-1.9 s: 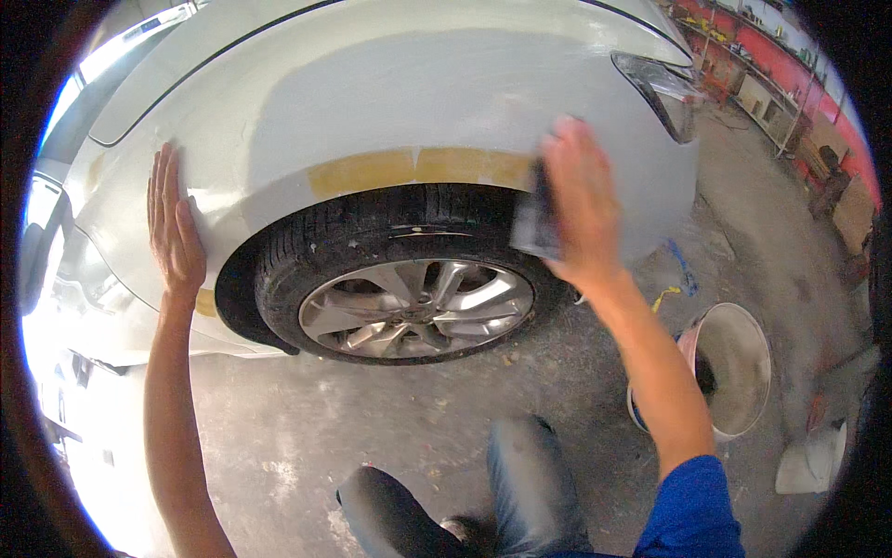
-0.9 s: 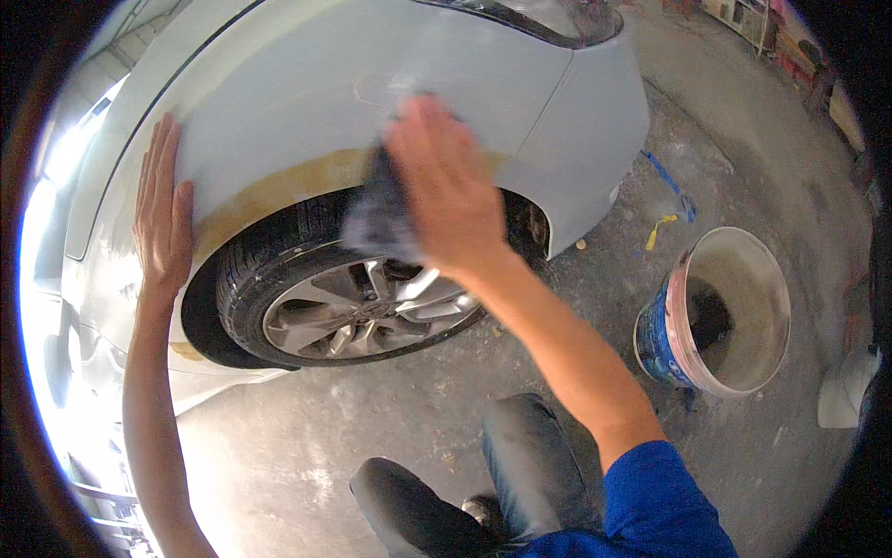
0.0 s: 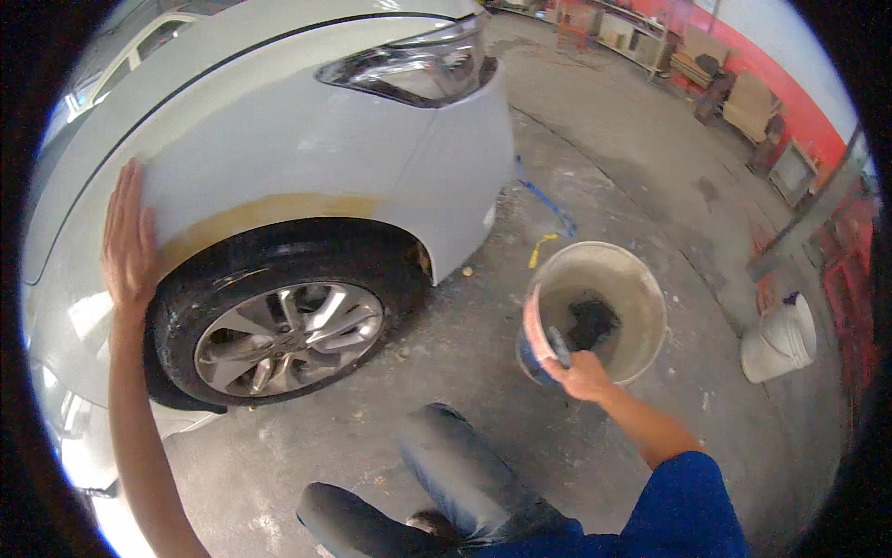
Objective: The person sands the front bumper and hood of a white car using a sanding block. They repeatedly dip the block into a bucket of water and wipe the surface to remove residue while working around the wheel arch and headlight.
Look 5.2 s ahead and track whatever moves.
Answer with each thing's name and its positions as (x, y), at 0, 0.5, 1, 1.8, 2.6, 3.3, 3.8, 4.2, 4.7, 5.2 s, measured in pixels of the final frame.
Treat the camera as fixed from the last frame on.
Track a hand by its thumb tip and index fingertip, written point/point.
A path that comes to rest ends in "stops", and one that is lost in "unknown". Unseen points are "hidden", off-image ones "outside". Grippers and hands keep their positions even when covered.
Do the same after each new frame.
dark gray sandpaper sanding block: (559, 347) (520, 379) (524, 363) (430, 129) (526, 370) (545, 346) (322, 83) (459, 220) (472, 282) (474, 292)
right hand: (548, 362)/(563, 372) (514, 376)/(508, 366) (511, 371)/(509, 369) (457, 136)/(437, 138) (515, 368)/(509, 370) (545, 310)/(535, 319) (319, 64)/(300, 78) (451, 200)/(452, 207) (479, 292)/(485, 280) (479, 302)/(485, 288)

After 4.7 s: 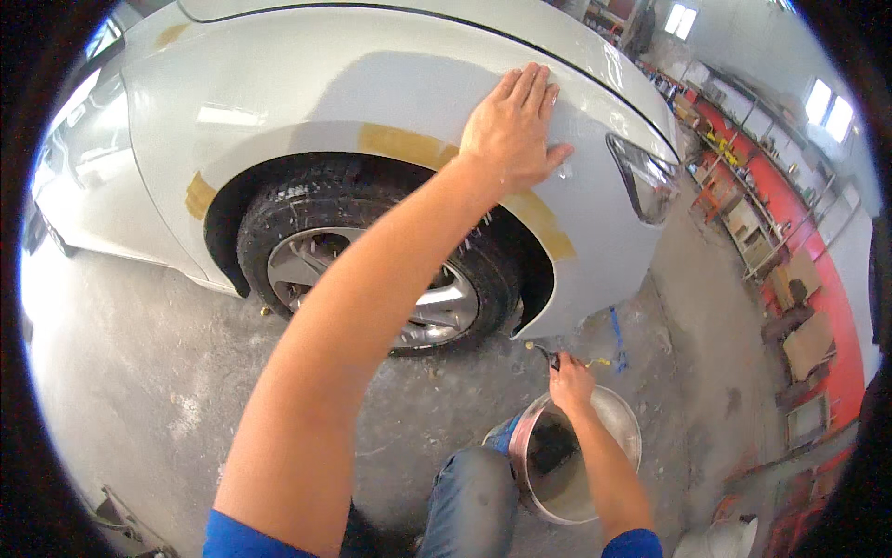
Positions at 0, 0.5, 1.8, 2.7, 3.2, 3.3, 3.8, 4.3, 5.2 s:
dark gray sandpaper sanding block: (549, 357) (543, 366) (558, 358) (472, 333) (397, 198) (352, 187) (277, 186) (315, 183) (348, 199)
left hand: (562, 139)/(544, 77) (598, 162)/(592, 109) (333, 249)/(358, 222) (354, 225)/(380, 201) (300, 69)/(320, 30) (299, 71)/(320, 29) (292, 77)/(311, 33) (290, 77)/(307, 34) (296, 69)/(313, 29)
right hand: (549, 369)/(559, 362) (542, 376)/(553, 368) (546, 362)/(561, 351) (457, 322)/(449, 319) (402, 200)/(384, 163) (363, 193)/(345, 157) (300, 193)/(275, 156) (322, 190)/(295, 156) (349, 201)/(324, 166)

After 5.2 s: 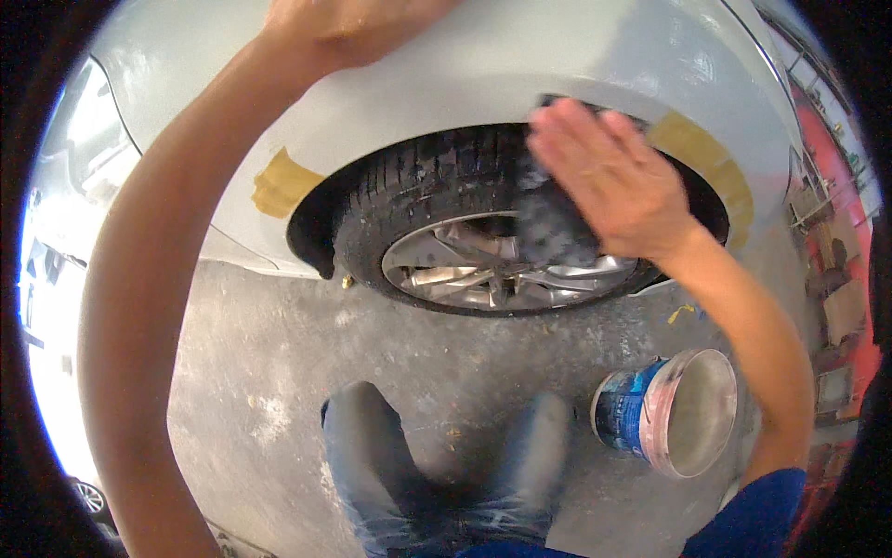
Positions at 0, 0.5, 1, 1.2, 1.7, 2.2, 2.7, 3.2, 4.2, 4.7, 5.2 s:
dark gray sandpaper sanding block: (569, 184) (561, 162) (667, 181) (507, 123) (601, 99) (689, 195) (627, 161) (632, 174) (525, 147) (545, 132) (635, 176)
right hand: (563, 185)/(519, 129) (561, 173)/(525, 110) (659, 178)/(665, 126) (520, 141)/(507, 64) (576, 133)/(631, 64) (671, 192)/(729, 185) (612, 163)/(662, 124) (624, 186)/(631, 135) (559, 161)/(531, 100) (567, 151)/(558, 84) (627, 189)/(631, 140)

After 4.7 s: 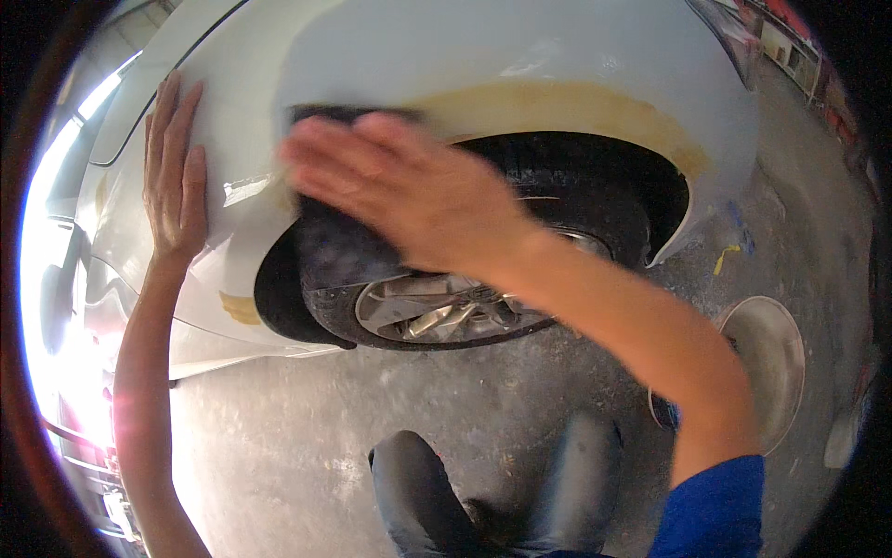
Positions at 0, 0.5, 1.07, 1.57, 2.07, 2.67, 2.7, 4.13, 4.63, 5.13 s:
dark gray sandpaper sanding block: (351, 198) (471, 175) (552, 177) (445, 194) (416, 193) (746, 355) (744, 377) (679, 419) (709, 403) (748, 378)
left hand: (191, 154)/(192, 91) (181, 162)/(185, 97) (187, 155)/(187, 90) (186, 150)/(185, 87) (188, 146)/(192, 84) (188, 142)/(189, 86) (190, 144)/(188, 88) (349, 138)/(320, 31) (364, 92)/(328, 4) (355, 86)/(344, 13)
right hand: (403, 190)/(322, 160) (481, 191)/(426, 149) (531, 189)/(503, 144) (451, 204)/(397, 158) (419, 210)/(374, 168) (738, 367)/(744, 366) (734, 385)/(739, 383) (659, 460)/(663, 443) (642, 436)/(648, 425) (747, 371)/(736, 360)

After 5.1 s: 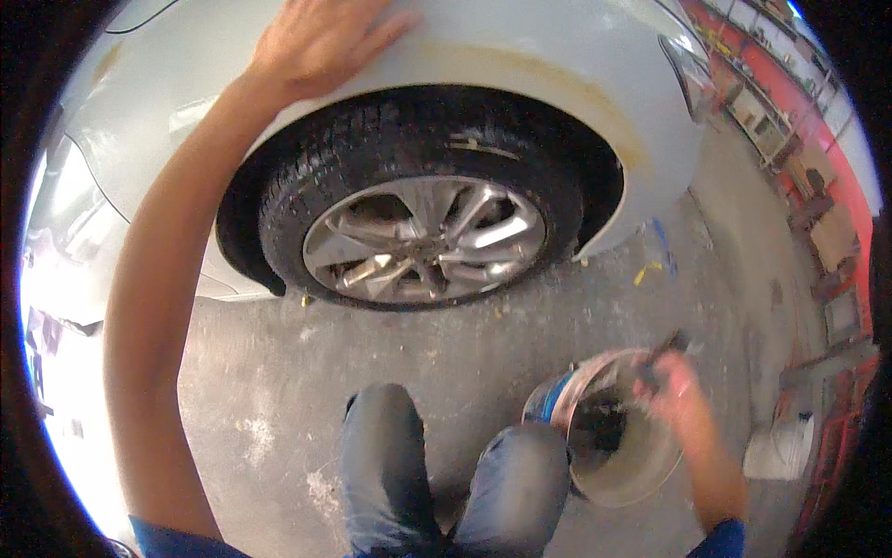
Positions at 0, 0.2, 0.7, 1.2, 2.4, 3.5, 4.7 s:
dark gray sandpaper sanding block: (662, 360) (727, 137) (635, 297) (630, 308) (541, 219) (381, 116) (509, 114)
left hand: (402, 28)/outside (395, 32)/outside (423, 81)/(451, 10) (536, 127)/(594, 105) (505, 215)/(500, 224) (316, 41)/outside (300, 44)/outside
right hand: (660, 352)/(650, 344) (730, 142)/(700, 126) (634, 305)/(637, 310) (628, 313)/(630, 316) (544, 281)/(543, 260) (401, 132)/(368, 84) (496, 133)/(492, 82)

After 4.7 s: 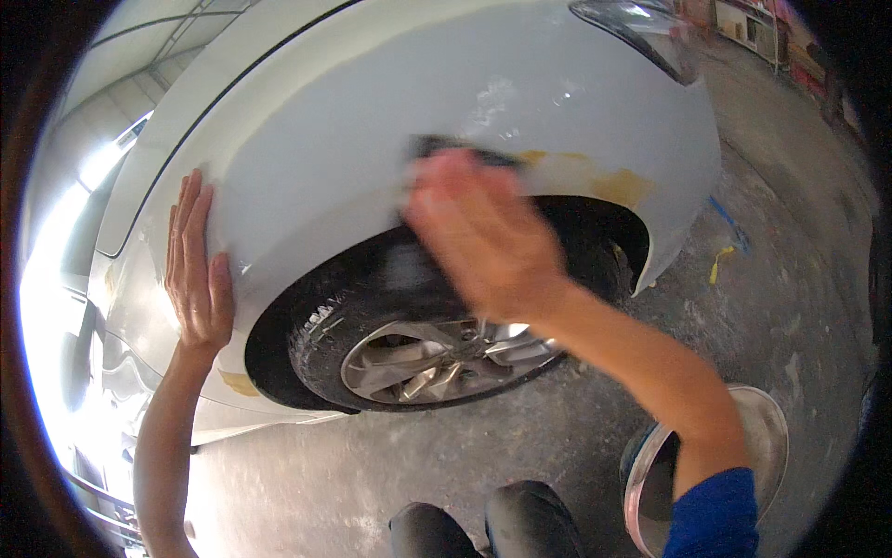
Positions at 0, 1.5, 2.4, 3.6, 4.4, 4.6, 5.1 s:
dark gray sandpaper sanding block: (446, 223) (562, 243) (474, 194) (566, 208) (537, 212) (292, 290) (288, 314)
right hand: (445, 250)/(406, 200) (539, 252)/(507, 216) (460, 232)/(425, 176) (533, 220)/(522, 172) (523, 219)/(497, 166) (323, 292)/(268, 264) (314, 305)/(260, 290)

